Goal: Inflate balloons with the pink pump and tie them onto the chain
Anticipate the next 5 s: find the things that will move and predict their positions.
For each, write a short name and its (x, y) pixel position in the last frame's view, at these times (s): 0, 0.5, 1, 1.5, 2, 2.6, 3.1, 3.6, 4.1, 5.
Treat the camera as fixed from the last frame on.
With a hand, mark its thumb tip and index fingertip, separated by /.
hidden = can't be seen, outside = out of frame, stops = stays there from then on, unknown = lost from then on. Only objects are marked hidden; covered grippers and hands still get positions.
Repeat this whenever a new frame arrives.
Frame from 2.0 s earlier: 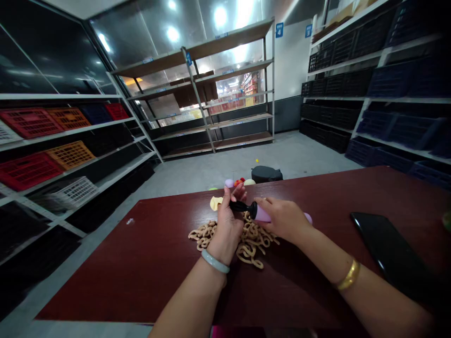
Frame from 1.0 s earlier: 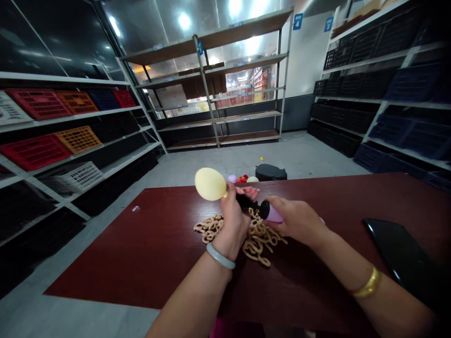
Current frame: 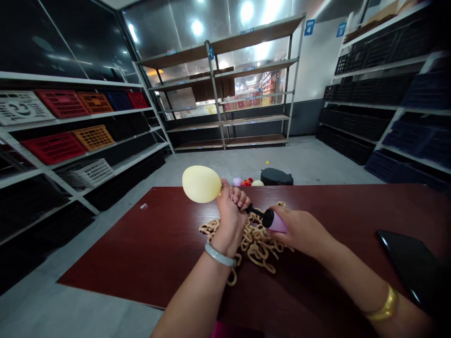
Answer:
pale yellow balloon: (202, 184) (194, 182) (207, 188) (197, 182) (207, 187) (184, 182) (213, 190) (176, 182) (208, 188) (193, 185)
pink balloon hand pump: (283, 223) (283, 223) (288, 222) (286, 223) (288, 223) (290, 221) (289, 224) (290, 220) (290, 222) (297, 219)
left hand: (223, 178)/(232, 198) (219, 176)/(223, 194) (233, 182)/(239, 200) (222, 177)/(224, 194) (235, 182)/(241, 200) (214, 177)/(214, 191) (245, 186)/(250, 205) (211, 174)/(213, 192) (243, 184)/(248, 203) (230, 181)/(234, 198)
right hand: (271, 230)/(270, 213) (272, 230)/(271, 217) (277, 229)/(276, 213) (275, 230)/(274, 215) (276, 230)/(274, 211) (278, 231)/(276, 216) (274, 229)/(278, 215) (275, 226)/(278, 212) (274, 225)/(281, 210) (282, 225)/(286, 207)

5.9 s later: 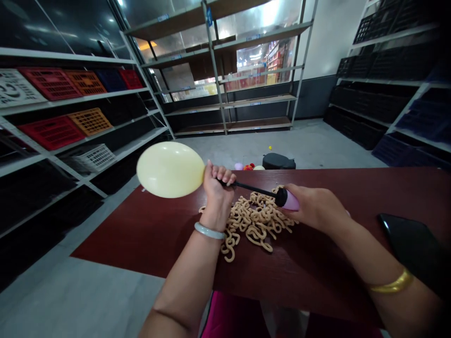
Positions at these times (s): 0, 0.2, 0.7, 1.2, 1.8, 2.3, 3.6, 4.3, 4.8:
pale yellow balloon: (171, 170) (203, 170) (183, 163) (191, 165) (179, 163) (203, 170) (205, 171) (195, 167) (182, 165)
left hand: (213, 160)/(216, 177) (241, 169)/(245, 186) (221, 161)/(225, 178) (232, 165)/(237, 182) (219, 161)/(220, 176) (243, 170)/(248, 187) (246, 171)/(249, 188) (237, 167)/(239, 184) (226, 163)/(229, 179)

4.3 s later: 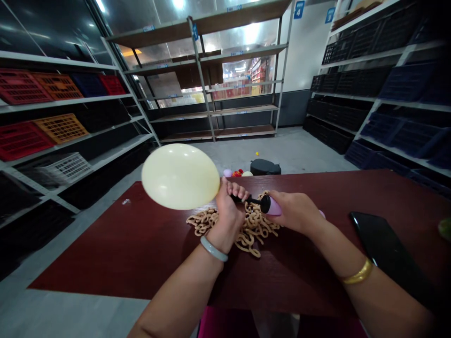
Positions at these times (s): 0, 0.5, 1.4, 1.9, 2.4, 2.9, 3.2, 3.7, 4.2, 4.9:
pale yellow balloon: (181, 177) (168, 175) (189, 180) (151, 176) (188, 180) (151, 178) (176, 179) (189, 178) (178, 172) (270, 159)
pink balloon hand pump: (280, 207) (278, 203) (276, 205) (287, 199) (276, 206) (284, 201) (276, 206) (275, 208) (302, 198) (318, 212)
left hand: (223, 176)/(226, 192) (213, 172)/(216, 187) (231, 177)/(237, 194) (203, 170)/(207, 185) (235, 180)/(240, 195) (197, 170)/(201, 185) (226, 176)/(231, 192) (231, 178)/(236, 193) (215, 174)/(223, 178) (274, 208)/(272, 219)
right hand: (268, 213)/(270, 197) (265, 208)/(268, 194) (262, 209)/(266, 194) (272, 203)/(276, 186) (263, 208)/(266, 195) (269, 205)/(272, 188) (261, 210)/(265, 194) (260, 212)/(254, 194) (282, 195)/(282, 181) (265, 205)/(260, 195)

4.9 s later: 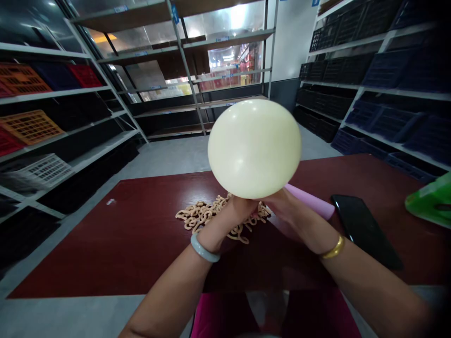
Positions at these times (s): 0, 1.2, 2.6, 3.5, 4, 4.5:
pale yellow balloon: (254, 148) (256, 140) (220, 150) (234, 150) (235, 158) (216, 143)
tan plastic chain: (225, 216) (222, 219) (224, 214) (221, 215) (224, 213) (216, 219)
left hand: (261, 197)/(259, 207) (221, 167)/(216, 175) (227, 168)/(228, 172) (225, 168)/(227, 174) (227, 178)/(221, 178) (227, 173)/(222, 172)
right hand: (251, 194)/(246, 185) (236, 208)/(238, 206) (230, 162)/(235, 173) (229, 170)/(234, 176) (203, 162)/(200, 155) (230, 182)/(228, 186)

